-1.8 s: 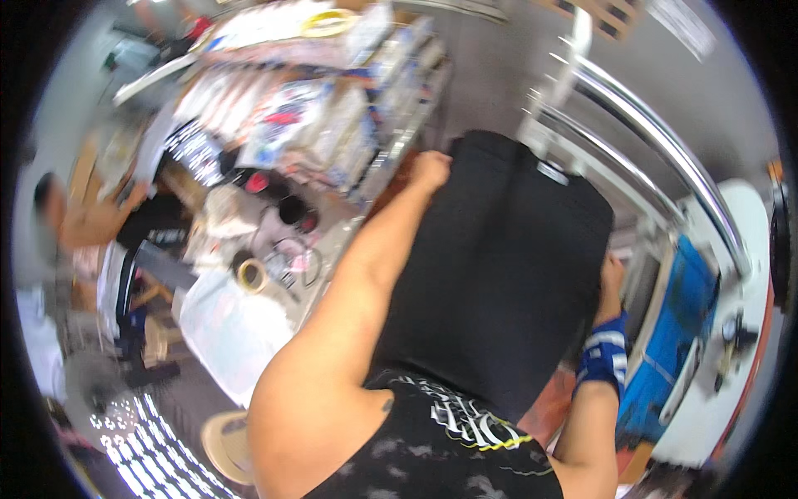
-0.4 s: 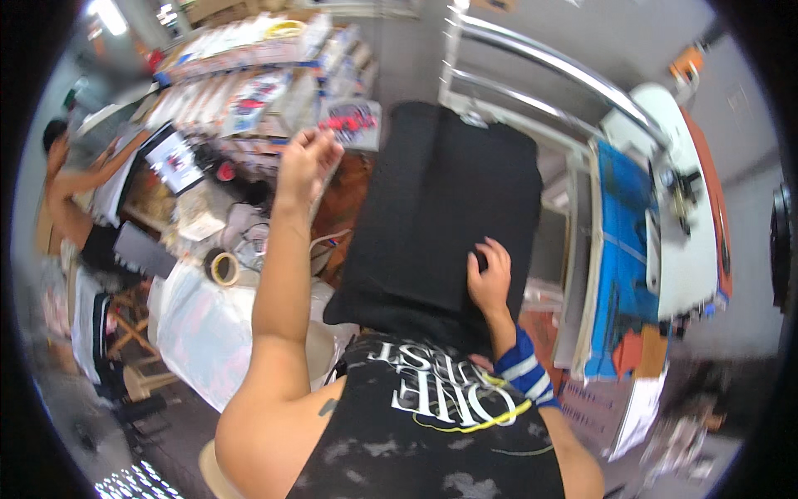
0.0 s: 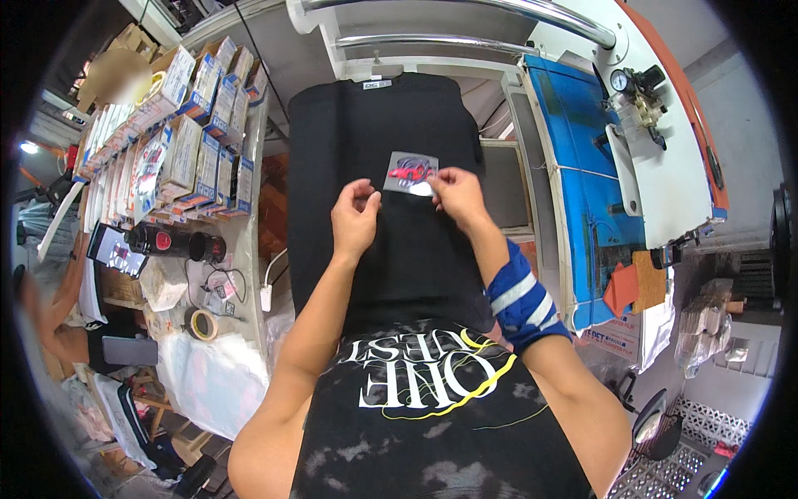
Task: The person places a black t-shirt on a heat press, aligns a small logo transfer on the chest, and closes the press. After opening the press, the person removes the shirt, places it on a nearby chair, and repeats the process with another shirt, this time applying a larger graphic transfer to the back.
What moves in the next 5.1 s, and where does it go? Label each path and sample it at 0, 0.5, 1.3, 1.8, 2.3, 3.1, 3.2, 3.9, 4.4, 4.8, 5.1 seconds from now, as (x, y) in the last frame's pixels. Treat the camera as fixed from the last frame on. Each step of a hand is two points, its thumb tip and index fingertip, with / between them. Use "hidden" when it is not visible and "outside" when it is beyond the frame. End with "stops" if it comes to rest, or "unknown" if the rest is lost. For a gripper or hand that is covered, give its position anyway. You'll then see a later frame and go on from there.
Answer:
red car RX-7 transfer: (411, 173) (422, 149) (422, 138) (425, 141) (425, 141) (422, 138) stops
left hand: (375, 193)/(370, 184) (422, 103)/(435, 98) (407, 167)/(408, 150) stops
right hand: (427, 178)/(429, 181) (472, 137)/(459, 144) (432, 169)/(442, 145) (435, 173)/(443, 151) (435, 172)/(443, 152) (467, 156)/(473, 156) (469, 147)/(455, 155) (462, 154)/(472, 140) (433, 170)/(440, 149) (434, 172)/(442, 151) unknown

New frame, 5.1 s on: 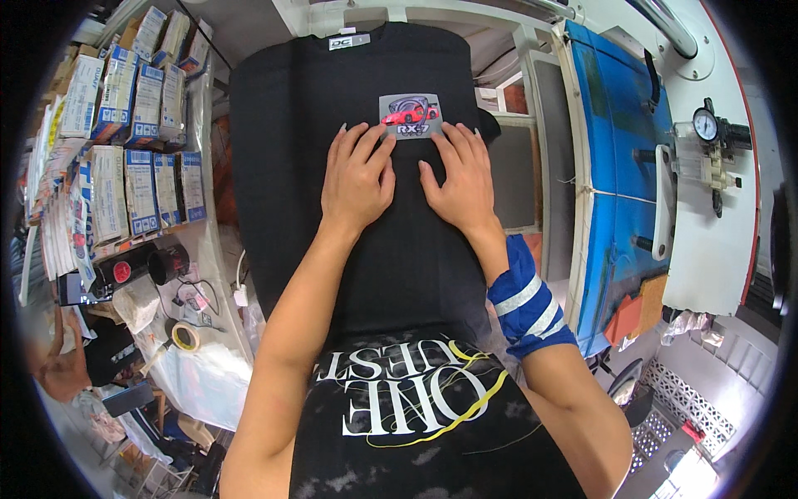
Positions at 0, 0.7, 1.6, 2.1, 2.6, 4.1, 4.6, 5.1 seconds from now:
blue, white and orange heat press head: (661, 187) (661, 187) (648, 181) (579, 178) (513, 200) (513, 214) (506, 187) (486, 173)
left hand: (386, 161)/(392, 138) (367, 139)/(366, 124) (378, 141)/(377, 118) (296, 196)/(295, 184) (290, 351)/(290, 346) (312, 176)/(308, 167) (280, 242)/(270, 225) (389, 368)/(390, 368)

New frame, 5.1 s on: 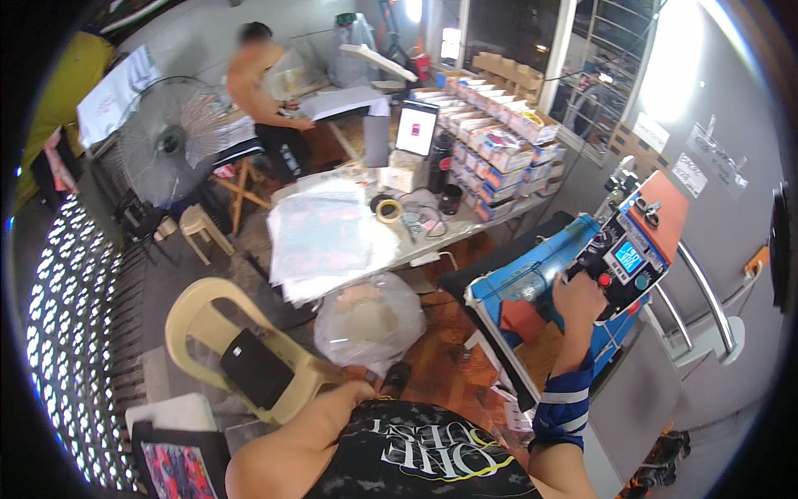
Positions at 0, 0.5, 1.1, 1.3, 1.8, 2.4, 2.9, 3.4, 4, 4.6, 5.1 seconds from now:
blue, white and orange heat press head: (596, 268) (587, 255) (575, 223) (573, 253) (565, 251) (568, 262) (570, 255) (581, 259) (574, 254) (576, 257) (574, 250)
left hand: (374, 390)/(370, 394) (303, 411)/(306, 411) (228, 482)/(213, 486) (227, 490)/(211, 492) (345, 412)/(342, 409) (428, 412)/(421, 412) (428, 392)/(423, 395) (401, 334)/(395, 340) (421, 306)/(418, 311) (436, 288)/(439, 293) (446, 257)/(447, 265)
right hand: (560, 278)/(577, 285) (558, 260)/(577, 248) (557, 229)/(576, 212) (559, 253)/(576, 237) (530, 265)/(548, 254) (536, 273)/(553, 262) (534, 268)/(551, 263) (541, 266)/(553, 279) (549, 269)/(557, 285) (535, 288)/(545, 285) (530, 256)/(537, 267)

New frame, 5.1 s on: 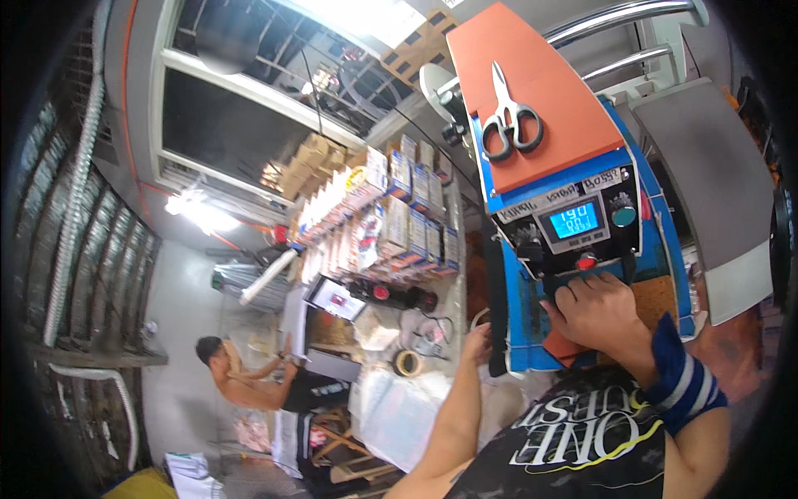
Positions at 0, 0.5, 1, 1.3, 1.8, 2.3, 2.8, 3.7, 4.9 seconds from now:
black t-shirt: (496, 299) (496, 299) (553, 263) (568, 263) (566, 263) (507, 138) (557, 225) (572, 212) (573, 221)
blue, white and orange heat press head: (561, 200) (584, 205) (667, 169) (723, 136) (729, 126) stops
left hand: (487, 323)/(495, 324) (488, 310)/(496, 308) (493, 355)/(496, 357) (491, 364)/(486, 367) (484, 382)/(481, 387) (377, 198)/(385, 186) (479, 302)/(474, 295) (508, 155)/(499, 150) (506, 159)/(502, 157)
right hand: (550, 306)/(570, 305) (572, 305)/(594, 309) (716, 240)/(734, 252) (766, 186)/(773, 199) (660, 309)/(671, 300) (636, 36)/(625, 38) (657, 259)/(670, 241) (602, 104)/(612, 105) (581, 120)/(588, 114)

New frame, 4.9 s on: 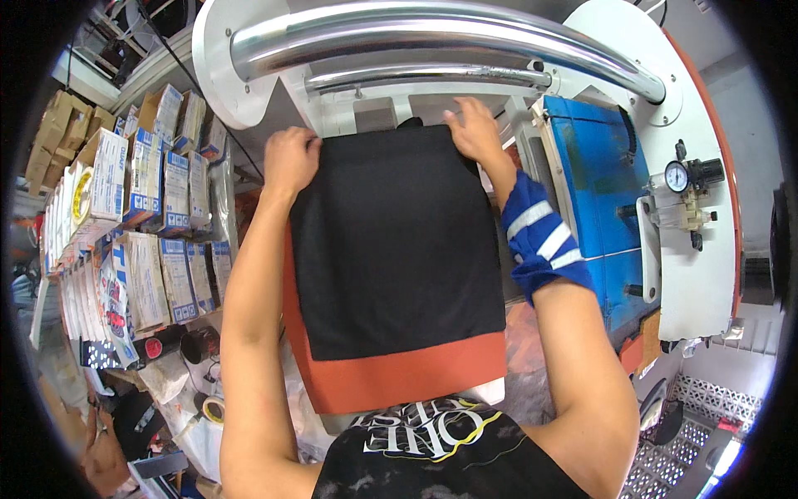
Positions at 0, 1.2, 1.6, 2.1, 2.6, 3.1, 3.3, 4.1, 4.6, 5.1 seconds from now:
black t-shirt: (399, 243) (420, 245) (440, 248) (415, 239) (417, 243) (414, 246) (412, 252) stops
left hand: (319, 141)/(312, 134) (422, 123)/(417, 121) (454, 117)/(451, 112) (327, 307)/(317, 313) (347, 333)/(339, 337) (343, 174)/(348, 164) (332, 162)/(325, 142) (343, 357)/(354, 345) (253, 369)/(249, 364) (232, 369)/(227, 367)
right hand: (449, 114)/(460, 107) (494, 305)/(495, 313) (528, 304)/(517, 299) (510, 286)/(492, 282) (514, 289)/(516, 292) (476, 296)/(500, 265) (478, 304)/(503, 274) (480, 319)/(495, 287) (464, 369)/(462, 363) (451, 380)/(452, 376)

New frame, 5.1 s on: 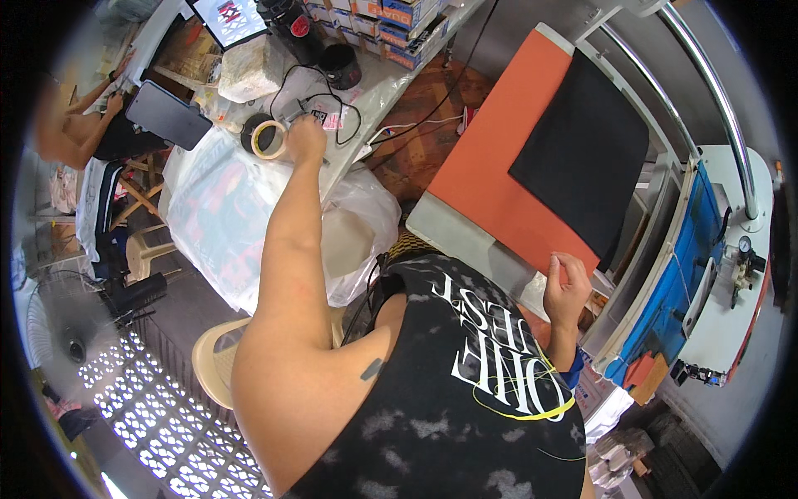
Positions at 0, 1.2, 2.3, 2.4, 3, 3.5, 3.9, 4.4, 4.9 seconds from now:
black t-shirt: (586, 156) (586, 156) (572, 170) (573, 169) (580, 157) (580, 156) (567, 157) (582, 153) (594, 155)
small DC logo transfer: hidden (497, 214) (544, 163) stops
left hand: (318, 124)/(313, 120) (498, 209)/(501, 204) (504, 157)/(494, 154) (505, 166)/(490, 166) (503, 171)/(492, 172) (507, 149)/(518, 141) (561, 55)/(561, 48) (579, 69)/(585, 62) (500, 178)/(512, 172)
right hand: (555, 260)/(556, 257) (523, 231)/(522, 228) (599, 255)/(584, 266) (601, 251)/(581, 253) (593, 257)/(591, 257) (612, 210)/(592, 220) (636, 140)/(635, 148) (633, 141)/(649, 144) (548, 169)/(552, 162)

